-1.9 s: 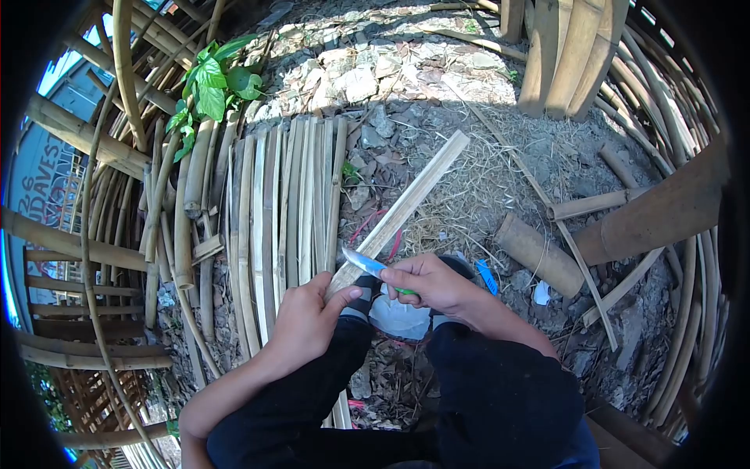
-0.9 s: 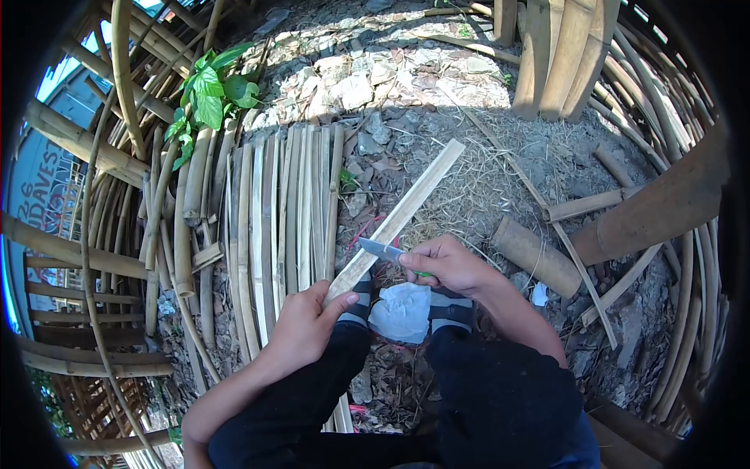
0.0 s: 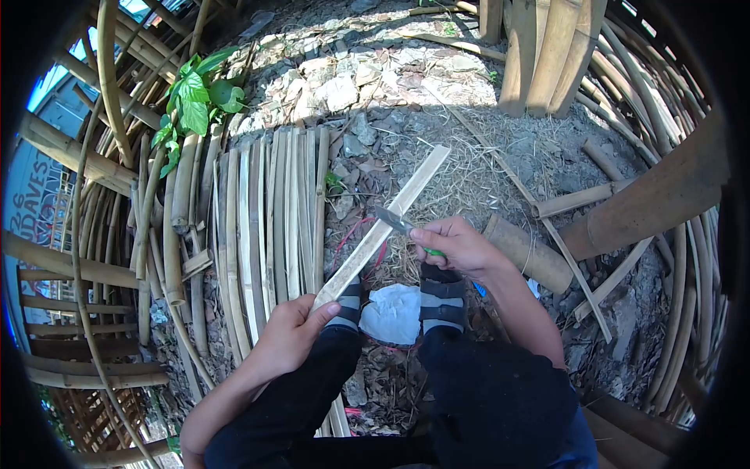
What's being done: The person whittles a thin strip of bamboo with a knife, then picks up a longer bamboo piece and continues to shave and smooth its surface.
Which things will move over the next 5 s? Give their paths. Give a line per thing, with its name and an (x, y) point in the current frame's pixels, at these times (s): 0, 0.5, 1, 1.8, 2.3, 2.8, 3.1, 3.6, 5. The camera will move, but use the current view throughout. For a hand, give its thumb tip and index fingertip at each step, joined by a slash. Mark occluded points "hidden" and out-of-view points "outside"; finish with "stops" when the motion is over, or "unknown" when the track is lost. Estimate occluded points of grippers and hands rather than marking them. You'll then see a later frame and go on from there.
green-handled knife: (407, 229) (402, 240) (431, 197) (373, 277) (449, 186) (413, 226) (456, 172) (414, 229) (450, 188)
right hand: (409, 234)/(416, 260) (409, 242)/(417, 265) (438, 201)/(443, 224) (381, 279)/(395, 304) (453, 189)/(454, 218) (422, 227)/(430, 254) (456, 181)/(462, 208) (422, 229)/(430, 259) (453, 187)/(461, 212)

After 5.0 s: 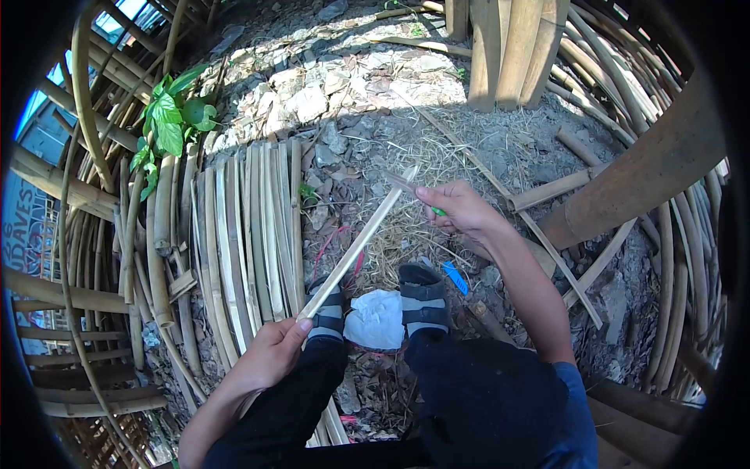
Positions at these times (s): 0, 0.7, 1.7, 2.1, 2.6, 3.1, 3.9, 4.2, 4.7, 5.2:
long pale bamboo strip: (349, 257) (342, 250) (356, 242) (355, 242) (351, 243) (347, 244) (345, 254) (354, 244) (349, 239) (347, 238)
green-handled knife: (415, 191) (450, 196) (328, 297) (325, 300) (324, 300) (345, 272) (392, 202) (331, 297) (337, 284) (330, 281)
left hand: (305, 320)/(299, 353) (305, 316)/(300, 339) (324, 312)/(322, 315) (323, 310)/(315, 321) (319, 309)/(314, 321) (317, 313)/(308, 329) (312, 319)/(304, 335) (319, 314)/(306, 328) (315, 307)/(298, 325) (313, 308)/(302, 318)
right hand: (418, 190)/(429, 215) (457, 205)/(471, 206) (335, 294)/(353, 321) (327, 305)/(352, 329) (327, 299)/(351, 323) (346, 274)/(367, 300) (390, 209)/(403, 240) (333, 299)/(358, 326) (340, 288)/(359, 312) (330, 284)/(348, 311)

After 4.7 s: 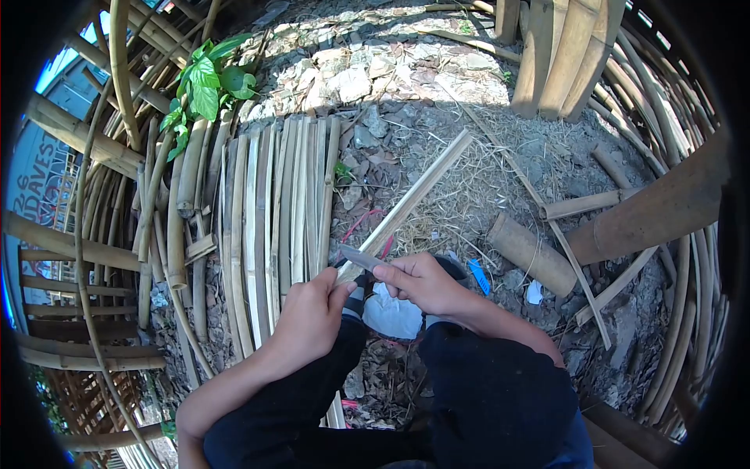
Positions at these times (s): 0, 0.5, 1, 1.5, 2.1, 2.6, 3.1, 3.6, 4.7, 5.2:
green-handled knife: (374, 264) (367, 259) (372, 258) (388, 234) (434, 190) (422, 201) (450, 177) (440, 180) (428, 192) (433, 186)
right hand: (377, 268)/(391, 295) (367, 263)/(380, 293) (374, 259)/(391, 289) (392, 234)/(407, 266) (438, 191)/(446, 224) (424, 204)/(435, 235) (447, 180)/(458, 213) (442, 185)/(452, 219) (430, 193)/(441, 226) (437, 183)/(450, 219)

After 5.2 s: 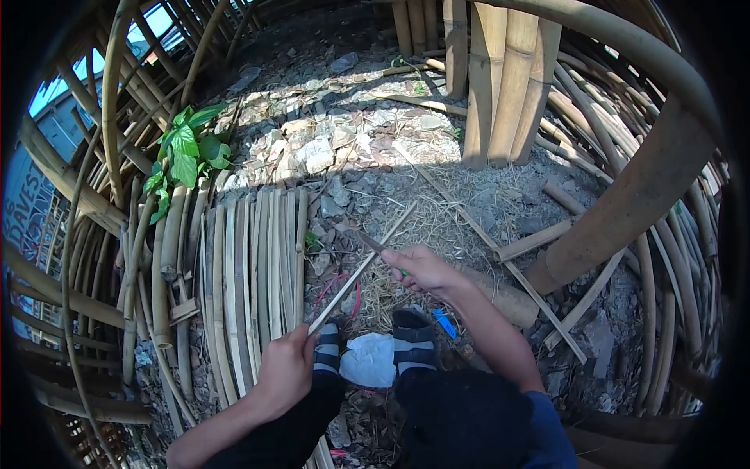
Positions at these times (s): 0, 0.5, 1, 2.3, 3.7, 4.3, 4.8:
long pale bamboo strip: (353, 279) (351, 280) (345, 277) (352, 317) (236, 338) (275, 289) (241, 278)
green-handled knife: (382, 251) (382, 254) (376, 256) (449, 231) (402, 297) (461, 279) (471, 272)
left hand: (316, 338)/(306, 346) (314, 338)/(305, 345) (309, 336)/(301, 345) (321, 349)/(315, 360) (348, 315)/(331, 329) (244, 311)/(258, 313) (206, 299)/(225, 292)
right hand: (384, 249)/(399, 277) (383, 251)/(398, 280) (379, 253)/(389, 280) (447, 227)/(441, 249) (398, 310)/(393, 291) (452, 289)/(453, 282) (462, 285)/(468, 271)

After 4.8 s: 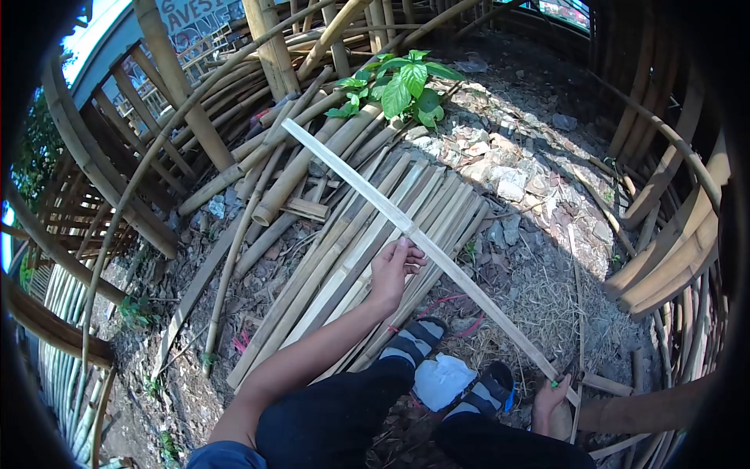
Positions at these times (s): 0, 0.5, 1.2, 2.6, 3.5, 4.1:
long pale bamboo strip: (420, 239) (427, 227) (448, 248) (557, 286) (549, 292) (544, 293)
green-handled knife: (562, 374) (572, 374) (600, 373) (499, 324) (519, 323) (512, 333)
left hand: (396, 237)/(415, 246) (387, 191)/(395, 196) (401, 211)/(388, 173) (480, 333)/(474, 331) (477, 334)/(466, 337) (471, 336)/(459, 340)
right hand: (551, 378)/(560, 371) (555, 382)/(566, 370) (584, 380)/(589, 374) (505, 330)/(494, 352) (527, 329)/(520, 339) (520, 337)/(514, 347)

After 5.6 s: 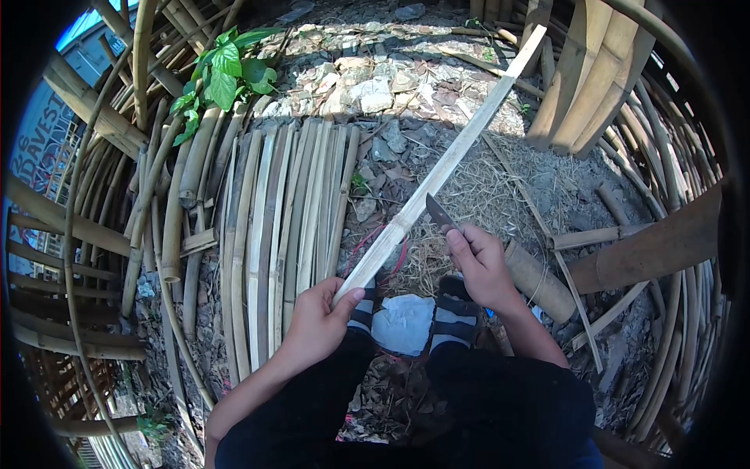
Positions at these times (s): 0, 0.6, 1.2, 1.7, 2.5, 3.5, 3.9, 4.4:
long pale bamboo strip: (427, 190) (435, 191) (441, 192) (441, 194) (437, 176) (430, 183) (433, 182) (441, 185)
green-handled knife: (445, 223) (406, 244) (418, 244) (416, 248) (401, 241) (398, 265) (414, 239) (436, 223)
left hand: (360, 292)/(357, 299) (364, 295)/(362, 298) (369, 294)/(365, 298) (366, 295)/(358, 307) (364, 287)/(345, 309) (361, 281)/(347, 300) (361, 281)/(348, 302) (368, 281)/(353, 300)
right hand: (446, 237)/(445, 250) (417, 265)/(424, 270) (424, 258)/(435, 264) (424, 259)/(436, 270) (402, 253)/(407, 261) (401, 273)/(411, 267) (421, 249)/(436, 247) (411, 248)/(413, 247)

